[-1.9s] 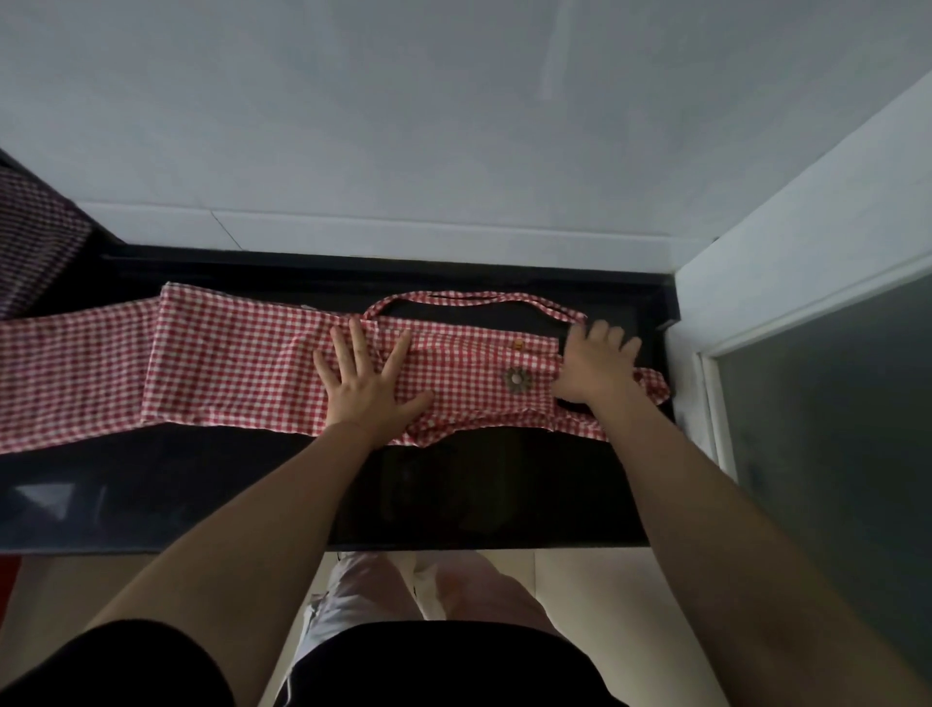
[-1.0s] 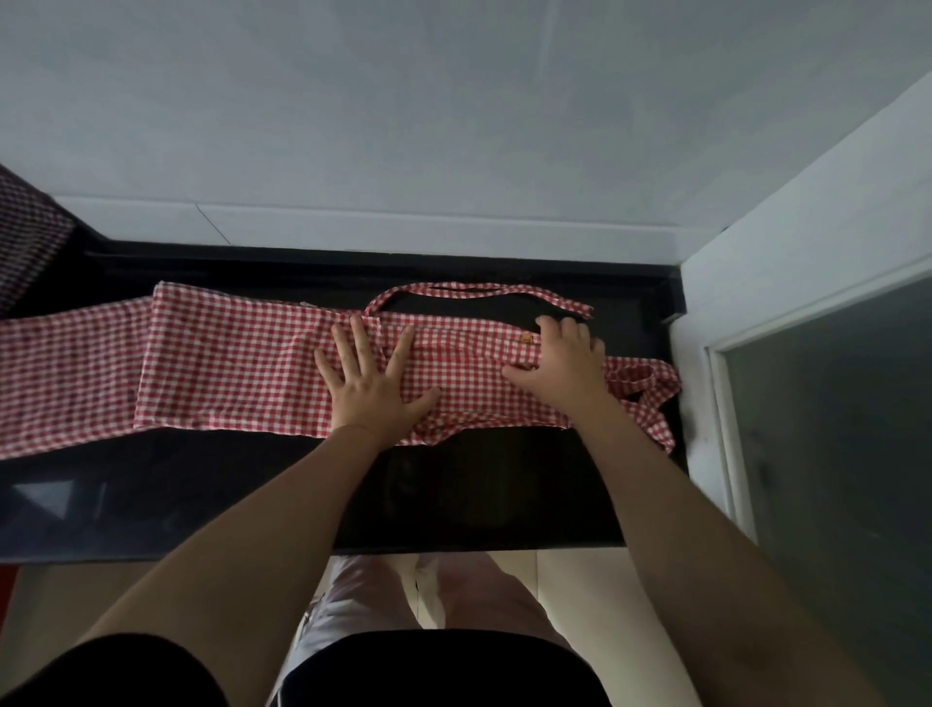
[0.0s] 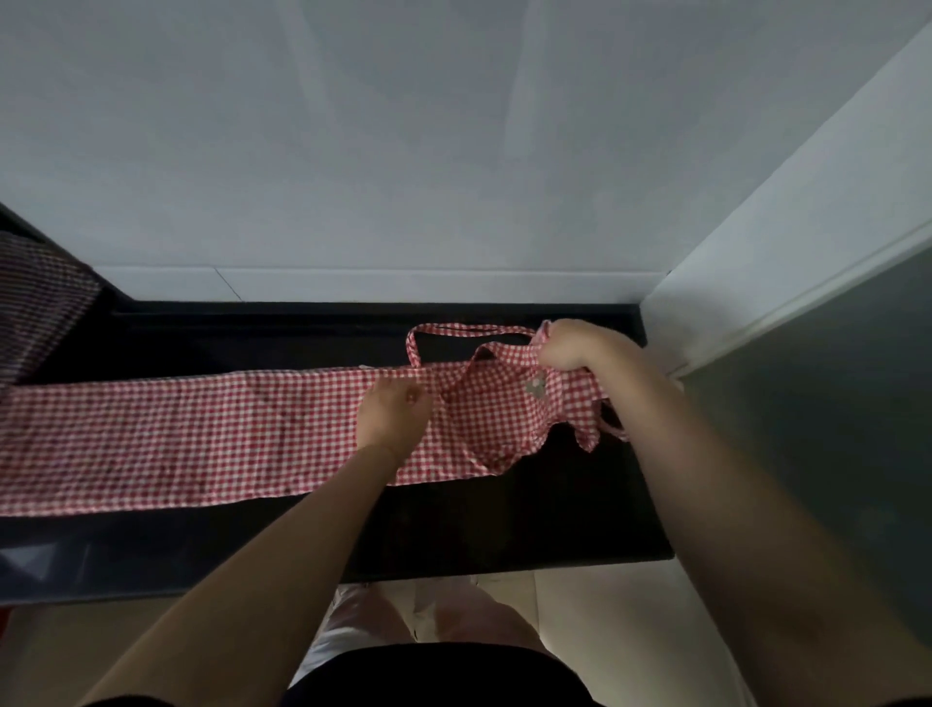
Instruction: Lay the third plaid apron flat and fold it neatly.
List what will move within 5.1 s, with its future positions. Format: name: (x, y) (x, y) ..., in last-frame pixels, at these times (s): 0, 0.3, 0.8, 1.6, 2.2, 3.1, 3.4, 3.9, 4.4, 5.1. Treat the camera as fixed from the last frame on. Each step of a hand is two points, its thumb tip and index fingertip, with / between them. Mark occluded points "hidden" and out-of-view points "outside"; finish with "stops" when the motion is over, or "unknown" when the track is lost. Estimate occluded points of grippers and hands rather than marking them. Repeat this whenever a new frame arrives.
red and white gingham apron: (313, 430) (256, 437) (261, 437) (247, 438) (250, 439) (267, 434) (275, 431) (272, 432) (266, 434) (264, 438)
left hand: (423, 393)/(423, 405) (414, 371)/(433, 406) (388, 387)/(383, 380) (348, 412)/(354, 391) (365, 454)/(373, 434) (428, 350)/(433, 363) (461, 367)/(457, 371) (421, 400)/(405, 398) (401, 396)/(418, 388) (420, 401)/(409, 405)
right hand: (542, 346)/(548, 339) (421, 382)/(441, 383) (470, 425)/(472, 427) (461, 424)/(462, 422) (467, 421)/(469, 417) (465, 384)/(462, 391) (484, 387)/(486, 393) (488, 389)/(478, 391) (450, 390)/(439, 391) (482, 390)/(490, 356)

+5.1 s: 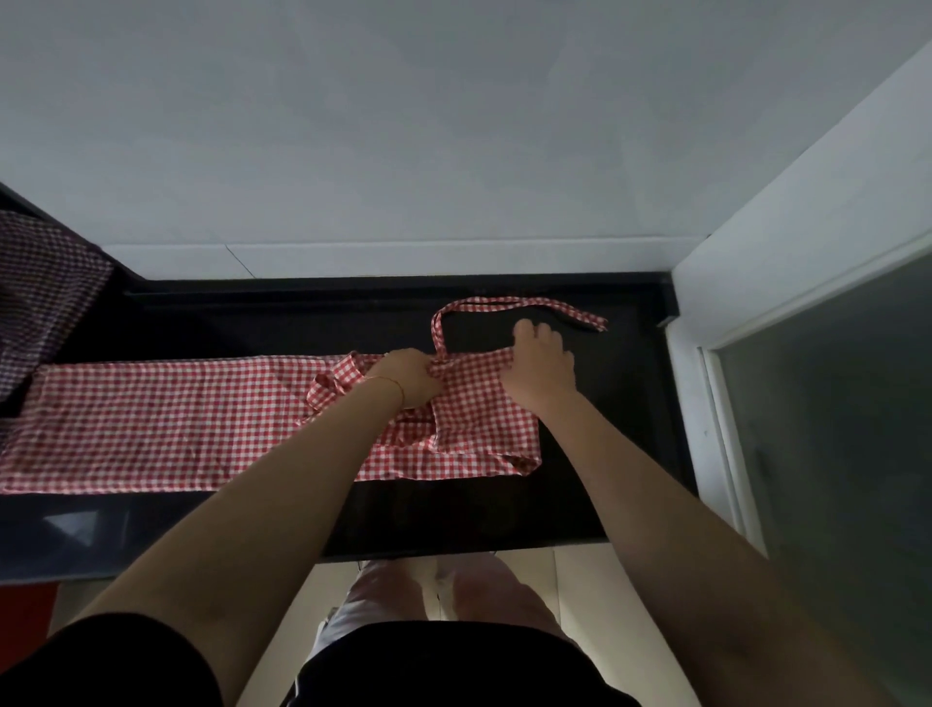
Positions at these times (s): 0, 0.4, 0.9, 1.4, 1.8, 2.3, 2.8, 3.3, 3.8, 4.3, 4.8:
red and white gingham apron: (284, 418) (291, 419) (306, 415) (325, 403) (335, 405) (338, 405) (338, 406) (345, 408) (352, 405) (316, 415) (385, 390)
left hand: (441, 378)/(429, 382) (481, 409)/(475, 362) (477, 421)/(471, 367) (452, 406)/(439, 360) (397, 351)/(367, 380) (478, 421)/(464, 358) (438, 419)/(419, 353) (181, 414)/(144, 366) (133, 414)/(141, 422) (125, 378)/(155, 352) (273, 312)/(294, 318)
right hand: (505, 366)/(513, 330) (516, 368)/(525, 360) (539, 371)/(547, 365) (497, 381)/(510, 343) (509, 379)/(522, 340) (508, 379)/(522, 342) (515, 381)/(523, 340) (265, 405)/(260, 367) (240, 430)/(244, 371) (145, 362)/(149, 368) (380, 336)/(359, 338)

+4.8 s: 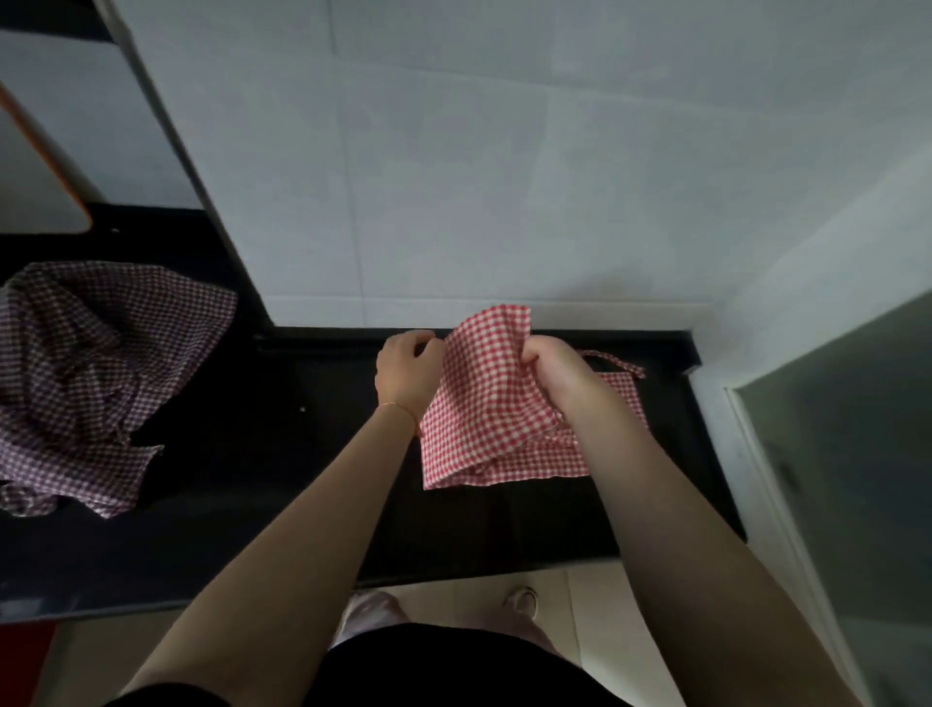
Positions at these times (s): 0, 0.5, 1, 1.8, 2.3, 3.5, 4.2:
red and white gingham apron: (510, 413) (562, 421) (561, 427) (561, 424) (567, 422) (581, 425) (589, 425)
left hand: (436, 346)/(444, 353) (585, 398)/(568, 367) (589, 423)/(569, 382) (595, 426)/(576, 386) (579, 419)/(565, 386) (489, 464)/(492, 463) (499, 423)/(517, 407)
right hand: (523, 366)/(506, 367) (644, 394)/(637, 411) (631, 407)/(634, 416) (600, 419)/(601, 389) (595, 416)/(611, 380) (518, 422)/(516, 422) (534, 447)/(528, 440)

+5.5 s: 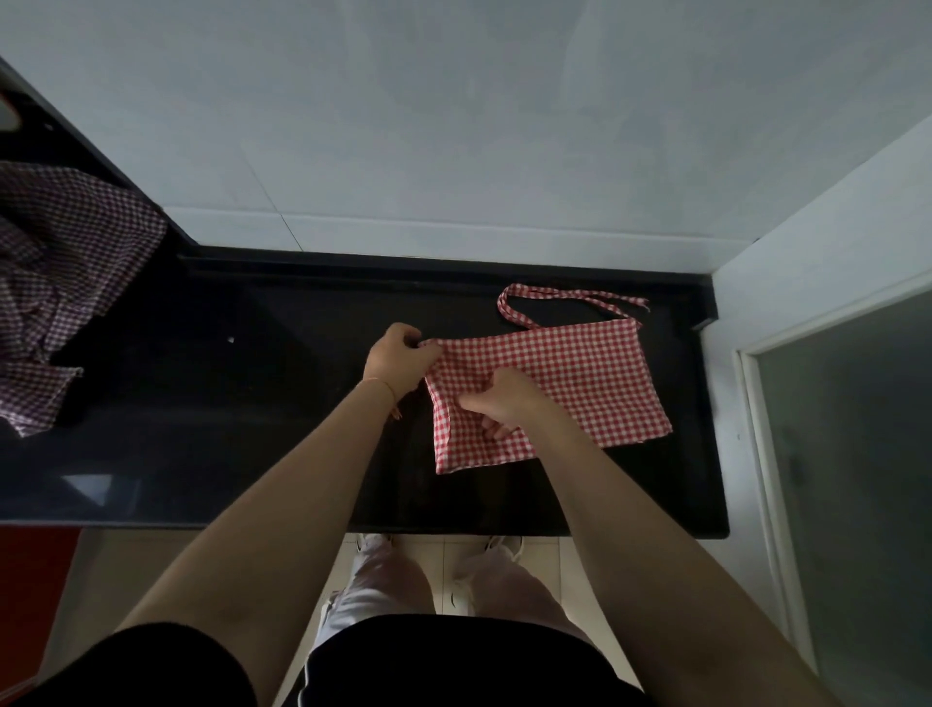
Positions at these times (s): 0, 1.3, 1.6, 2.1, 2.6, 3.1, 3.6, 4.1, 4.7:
red and white gingham apron: (546, 394) (532, 392) (526, 397) (526, 397) (532, 398) (559, 391) (601, 396) (601, 387) (586, 388)
left hand: (440, 349)/(425, 340) (493, 399)/(477, 347) (490, 396)/(479, 350) (501, 400)/(482, 348) (445, 374)/(415, 379) (522, 344)/(482, 321) (633, 371)/(607, 357) (622, 389)/(605, 343) (609, 401)/(594, 351)
right hand: (460, 400)/(484, 394) (489, 375)/(486, 348) (535, 391)/(541, 350) (581, 384)/(611, 348) (503, 406)/(510, 362) (552, 407)/(565, 363) (660, 377)/(638, 386) (628, 383)/(619, 389) (612, 380)/(638, 390)

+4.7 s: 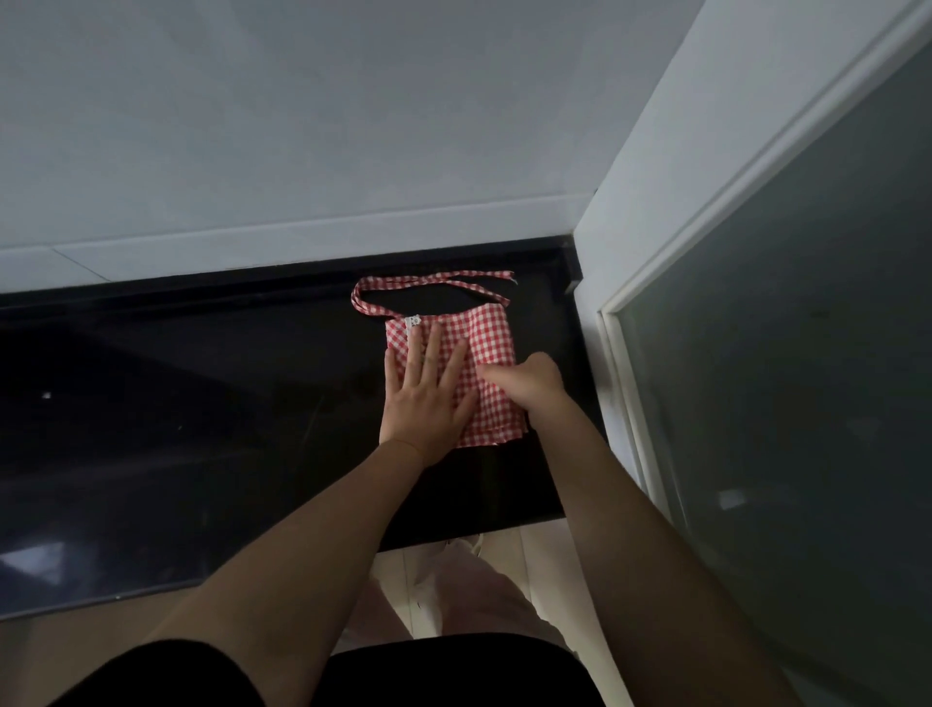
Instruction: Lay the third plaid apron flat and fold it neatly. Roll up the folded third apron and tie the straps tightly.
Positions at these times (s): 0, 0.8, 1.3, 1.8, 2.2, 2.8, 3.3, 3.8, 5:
red and white gingham apron: (454, 376) (406, 319) (436, 385) (437, 371) (442, 368) (433, 389) (283, 305) outside outside
left hand: (475, 386)/(455, 335) (398, 325)/(411, 252) (398, 431)/(410, 397) (404, 360)/(383, 334) (411, 346)/(384, 334) (403, 359)/(376, 344) (286, 238)/(319, 231) outside outside
right hand: (476, 363)/(516, 367) (416, 320)/(415, 289) (463, 423)/(461, 402) (471, 365)/(484, 368) (470, 355)/(487, 311) (420, 392)/(435, 366) (265, 298)/(314, 277) outside outside

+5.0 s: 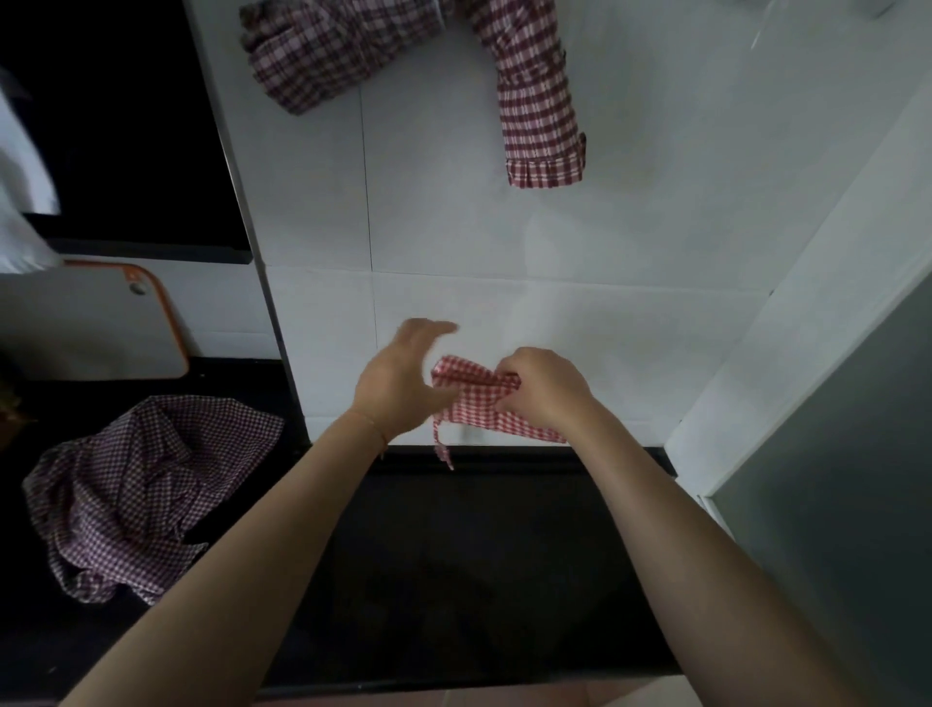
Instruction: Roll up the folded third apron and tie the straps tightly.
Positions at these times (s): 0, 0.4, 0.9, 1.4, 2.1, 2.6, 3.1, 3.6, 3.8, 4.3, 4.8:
red and white gingham apron: (492, 401) (476, 405) (426, 346) (403, 345) (477, 364) (485, 353) (455, 341) (433, 329) (486, 356) (469, 398) (501, 436)
left hand: (459, 385)/(452, 319) (483, 390)/(445, 404) (419, 345)/(424, 361) (408, 346)/(410, 363) (461, 375)/(465, 381) (481, 374)/(498, 370) (457, 360)/(471, 360) (429, 334)/(442, 353) (473, 363)/(472, 380) (469, 394)/(450, 411) (505, 442)/(491, 457)
right hand: (495, 397)/(492, 381) (491, 386)/(476, 385) (453, 416)/(447, 413) (442, 409)/(447, 421) (516, 329)/(514, 349) (504, 371)/(483, 366) (471, 398)/(460, 404) (461, 396)/(455, 429) (480, 420)/(500, 428) (516, 365)/(531, 381) (495, 428)/(515, 443)

